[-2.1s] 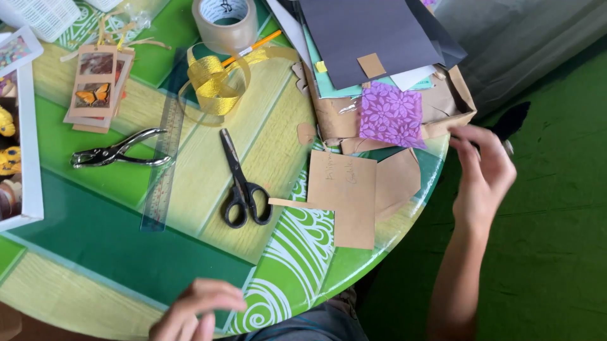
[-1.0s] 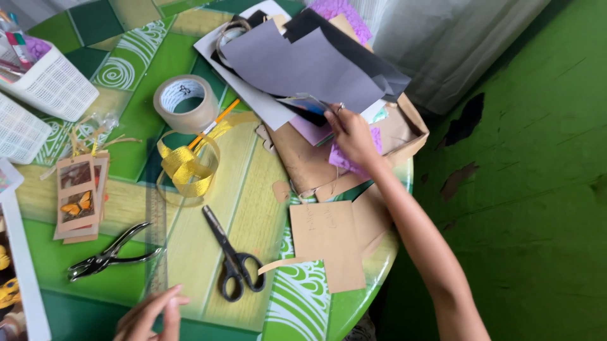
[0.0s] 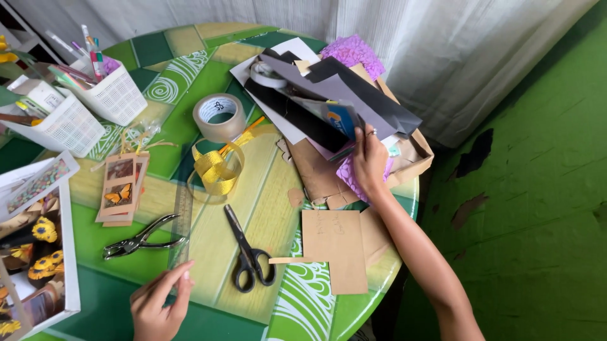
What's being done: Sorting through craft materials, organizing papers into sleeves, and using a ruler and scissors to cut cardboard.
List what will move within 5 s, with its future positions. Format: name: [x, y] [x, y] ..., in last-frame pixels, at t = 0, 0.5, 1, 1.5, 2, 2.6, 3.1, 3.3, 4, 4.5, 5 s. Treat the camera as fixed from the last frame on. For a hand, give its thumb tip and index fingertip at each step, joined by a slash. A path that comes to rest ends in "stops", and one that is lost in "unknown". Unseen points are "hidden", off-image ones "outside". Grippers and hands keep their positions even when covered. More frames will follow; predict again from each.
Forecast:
gray-purple paper sheet with notch: [332, 95] [320, 122] [358, 92] [353, 104] [324, 116] [312, 102] [251, 98] [270, 71] [334, 68] [327, 64] [314, 108]
white tape roll: [267, 72] [267, 72] [268, 73] [254, 61] [156, 126] [162, 135] stops
white paper piece: hidden hidden hidden hidden [381, 122] [381, 122] [381, 122] [381, 122] [352, 120] [364, 102] [349, 160]
folded glossy black sheet: [372, 97] [373, 84] stops
stack of mint and tan papers: [327, 116] [322, 147] stops
left hand: [186, 275]/[191, 265] [221, 195]/[224, 191] [280, 99]/[277, 70] [264, 76]/[272, 61] [161, 148]/[168, 124] [239, 133]/[250, 139] [212, 135]/[204, 118] [213, 115]/[212, 101] [268, 90]/[268, 80] [256, 85]/[257, 74] [299, 143]/[294, 148]
right hand: [359, 131]/[358, 140] [324, 181]/[325, 168] [349, 130]/[349, 132] [330, 143]/[331, 141] [336, 169]/[312, 154] [327, 151]/[316, 142] [350, 147]/[339, 150] [375, 132]/[362, 121] [357, 157]/[365, 121] [368, 108]/[366, 105] [319, 176]/[325, 185]

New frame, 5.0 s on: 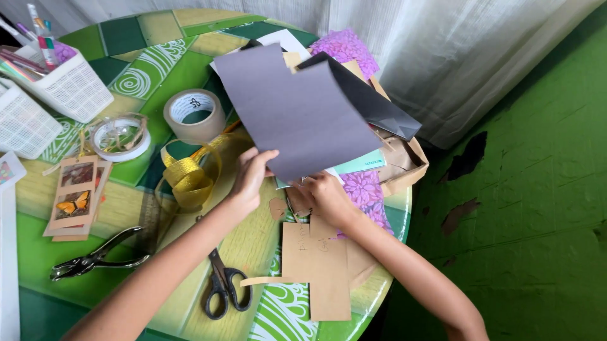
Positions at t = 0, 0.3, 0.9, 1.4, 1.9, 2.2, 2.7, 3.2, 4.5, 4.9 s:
gray-purple paper sheet with notch: [294, 114] [293, 123] [293, 136] [295, 145] [330, 141] [334, 142] [331, 137] [327, 90] [307, 64] [319, 94]
white paper piece: [332, 176] [328, 175] [309, 199] [304, 214] [301, 218] [297, 225] [312, 201] [290, 151] [278, 134] [298, 151]
folded glossy black sheet: [370, 99] [370, 99] [342, 88] [351, 50] [270, 119] [268, 123] [269, 128] [250, 84] [228, 66] [250, 91]
stack of mint and tan papers: [360, 159] [360, 159] [360, 159] [360, 159] [360, 159] [360, 159] [341, 90] [350, 55] [314, 29] [329, 62]
left hand: [280, 150]/[275, 155] [274, 159]/[271, 154] [262, 148]/[255, 149] [263, 153]/[254, 153] [273, 131]/[276, 142] [283, 153]/[270, 149] [276, 147]/[270, 144] [261, 117]/[249, 117] [242, 101]/[232, 103] [260, 121]/[251, 117]
right hand: [301, 187]/[308, 197] [284, 188]/[285, 184] [384, 137]/[388, 104] [384, 105]/[386, 98] [299, 180]/[295, 166] [279, 199]/[281, 178] [393, 182]/[384, 173] [406, 170]/[401, 163] [343, 112]/[338, 107] [334, 120]/[349, 126]

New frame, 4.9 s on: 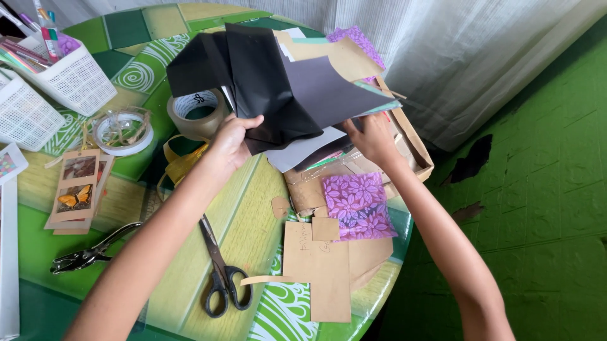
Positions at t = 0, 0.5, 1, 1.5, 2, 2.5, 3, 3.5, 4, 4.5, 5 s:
gray-purple paper sheet with notch: [324, 92] [328, 93] [326, 112] [323, 75] [324, 74] [319, 71] [321, 73] [317, 69] [317, 70] [318, 102] [323, 119]
white paper piece: [302, 150] [309, 147] [313, 175] [292, 117] [293, 115] [284, 114] [283, 115] [284, 115] [289, 119] [299, 159] [310, 190]
folded glossy black sheet: [254, 87] [264, 87] [267, 111] [257, 87] [257, 85] [257, 83] [255, 86] [250, 89] [250, 87] [257, 111] [266, 121]
clear plastic sleeve with pink and green papers: [327, 161] [327, 161] [327, 161] [327, 161] [324, 153] [326, 136] [348, 126] [357, 145] [356, 165] [427, 227] [511, 235]
stack of mint and tan papers: [340, 59] [339, 62] [328, 73] [328, 56] [328, 54] [326, 51] [321, 51] [317, 50] [321, 47] [318, 66] [317, 68]
left hand: [264, 118]/[255, 114] [277, 115]/[268, 110] [272, 127]/[260, 122] [265, 98]/[261, 94] [264, 96]/[263, 92] [258, 96]/[257, 93] [259, 99]/[258, 96] [257, 98]/[256, 96] [262, 98]/[262, 95] [266, 126]/[265, 124] [280, 152]/[230, 135]
right hand: [339, 119]/[354, 125] [357, 115]/[365, 105] [358, 132]/[352, 122] [367, 107]/[357, 112] [355, 136]/[372, 124] [367, 99]/[359, 94] [359, 107]/[352, 102] [348, 158]/[382, 112] [366, 170]/[375, 144] [457, 256]/[468, 230] [512, 312]/[547, 325]

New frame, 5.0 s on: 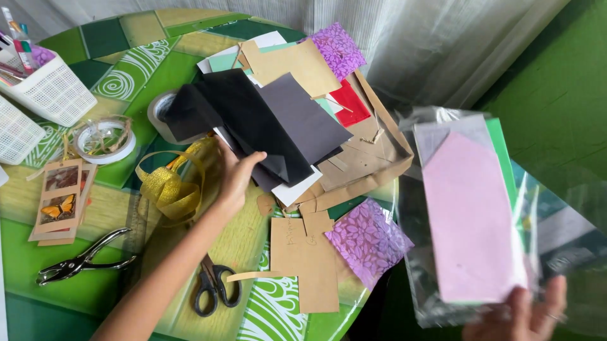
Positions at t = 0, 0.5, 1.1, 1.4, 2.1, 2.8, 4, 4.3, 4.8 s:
folded glossy black sheet: [247, 123] [235, 111] stops
clear plastic sleeve with pink and green papers: [479, 216] [352, 176] [309, 159] [303, 159] [302, 154] [297, 236] [301, 230] stops
stack of mint and tan papers: [289, 68] [275, 66] stops
left hand: [264, 153]/[213, 140] [321, 207]/[312, 194] [283, 196]/[282, 177] [276, 195]/[275, 176] [273, 192]/[274, 173] [265, 205]/[274, 205] [250, 209]/[274, 193] [247, 213]/[273, 199] [250, 215]/[273, 199]
right hand: [490, 292]/[519, 301] [363, 257]/[390, 240] [442, 248]/[437, 223] [399, 254]/[406, 232] [374, 230]/[363, 213] [376, 233]/[373, 213] [328, 241]/[324, 238] [348, 188]/[344, 188] [345, 244]/[319, 234]

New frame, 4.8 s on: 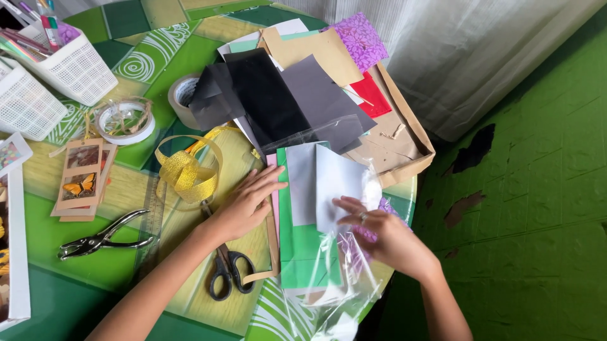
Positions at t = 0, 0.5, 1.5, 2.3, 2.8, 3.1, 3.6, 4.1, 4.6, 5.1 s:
clear plastic sleeve with pink and green papers: [318, 223] [324, 213] [300, 85] [308, 97] [322, 92] [339, 92] [334, 99] [281, 85] [380, 62] [539, 138]
left hand: [264, 202]/[288, 188] [273, 189]/[277, 156] [325, 163]/[304, 117] [270, 151]/[278, 151] [288, 148]/[259, 94] [319, 201]/[301, 88] [301, 115]/[288, 111] [242, 72]/[227, 75] [249, 67]/[237, 47] [377, 199]/[365, 147]
right hand: [360, 237]/[335, 225] [327, 204]/[323, 206] [303, 154]/[366, 149] [357, 108]/[343, 94] [367, 103]/[357, 99] [363, 109]/[352, 110] [373, 130]/[384, 144] [398, 97]/[418, 34] [410, 92]/[413, 97] [541, 180]/[552, 175]

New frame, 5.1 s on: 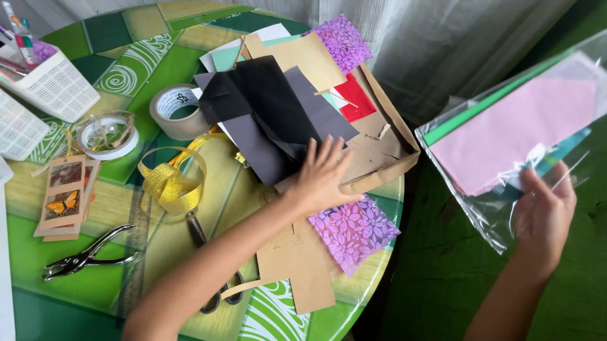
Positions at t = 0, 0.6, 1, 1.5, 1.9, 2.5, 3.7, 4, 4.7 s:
gray-purple paper sheet with notch: [308, 114] [308, 114] [308, 114] [308, 114] [308, 114] [308, 114] [297, 111] [268, 116] [286, 99]
white paper piece: [279, 181] [279, 181] [279, 181] [279, 181] [279, 181] [279, 181] [273, 185] [278, 180] [284, 168]
folded glossy black sheet: [264, 104] [264, 104] [264, 104] [264, 104] [264, 104] [264, 104] [243, 104] [328, 39] [263, 109]
clear plastic sleeve with pink and green papers: [517, 133] [495, 176] [394, 158] [388, 120] [383, 89] stops
shallow brown cardboard box: [370, 147] [382, 109] [384, 105] [371, 105] [372, 122] [339, 141] stops
purple floral paper square: [353, 232] [353, 232] [353, 232] [353, 232] [353, 232] [373, 267] [339, 181] stops
left hand: [366, 200]/[353, 149] [361, 159]/[350, 156] [352, 156]/[341, 148] [351, 157]/[340, 149] [354, 173]/[344, 162] [289, 218]/[296, 212] [238, 127]/[221, 122] [213, 131]/[211, 124] [261, 121]/[236, 108]
right hand: [526, 173]/[537, 168] [515, 210]/[522, 197] [408, 151]/[408, 136] [366, 131]/[366, 110] [399, 178]/[399, 159] [400, 273]/[376, 261] [278, 140]/[265, 99] [346, 58]/[348, 26] [296, 130]/[285, 116]

